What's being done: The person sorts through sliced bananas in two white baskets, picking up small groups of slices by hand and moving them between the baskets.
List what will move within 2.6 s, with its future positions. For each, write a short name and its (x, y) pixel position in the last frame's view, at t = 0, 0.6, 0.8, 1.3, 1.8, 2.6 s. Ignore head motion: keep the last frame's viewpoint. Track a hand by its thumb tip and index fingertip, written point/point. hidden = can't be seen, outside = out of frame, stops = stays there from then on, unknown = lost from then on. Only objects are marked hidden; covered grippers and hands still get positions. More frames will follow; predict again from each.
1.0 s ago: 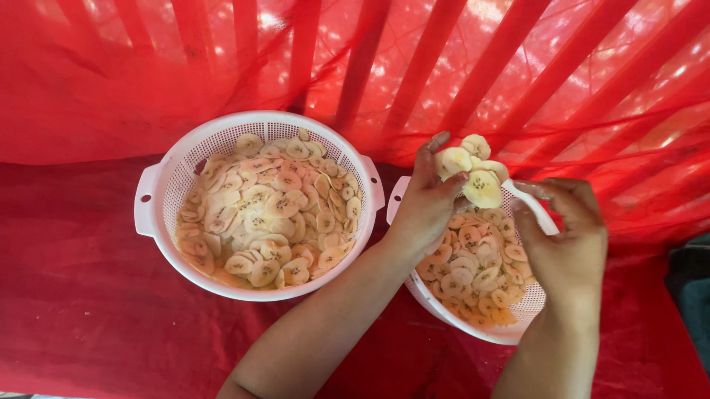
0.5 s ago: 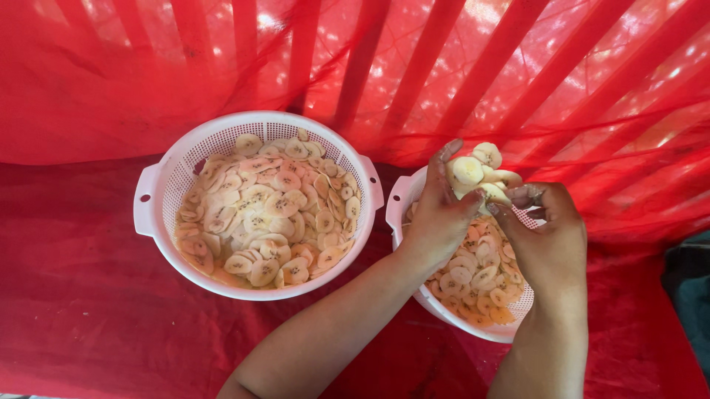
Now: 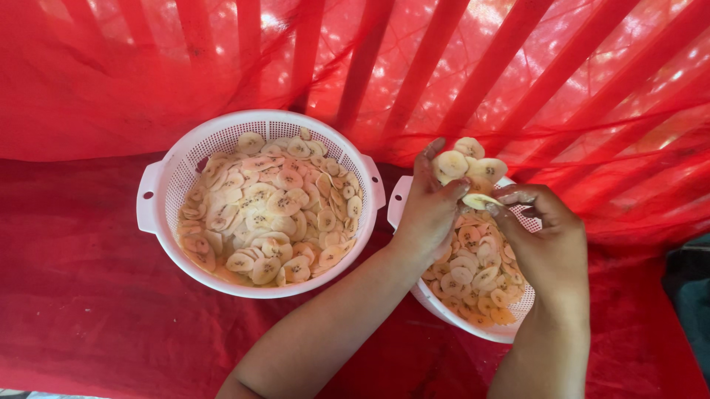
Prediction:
handful of banana slices: (455, 168) (450, 161) (460, 168) (465, 170) (491, 192) (496, 194)
large banana slice: (480, 202) (556, 179) (530, 241) hidden hidden hidden
small banana slice: (468, 149) (464, 140) (480, 147) (537, 190) hidden hidden
oval banana slice: (489, 170) (484, 163) (498, 174) (490, 155) (531, 189) hidden
left hand: (467, 179)/(446, 141) (465, 173)/(443, 133) (472, 177)/(456, 135) (473, 172)/(471, 143) (490, 203)/(497, 158) (485, 188)/(504, 182)
right hand: (494, 209)/(500, 199) (568, 184)/(574, 181) (547, 208)/(559, 176) (561, 190)/(565, 178) (545, 200)/(560, 181) (511, 200)/(523, 180)

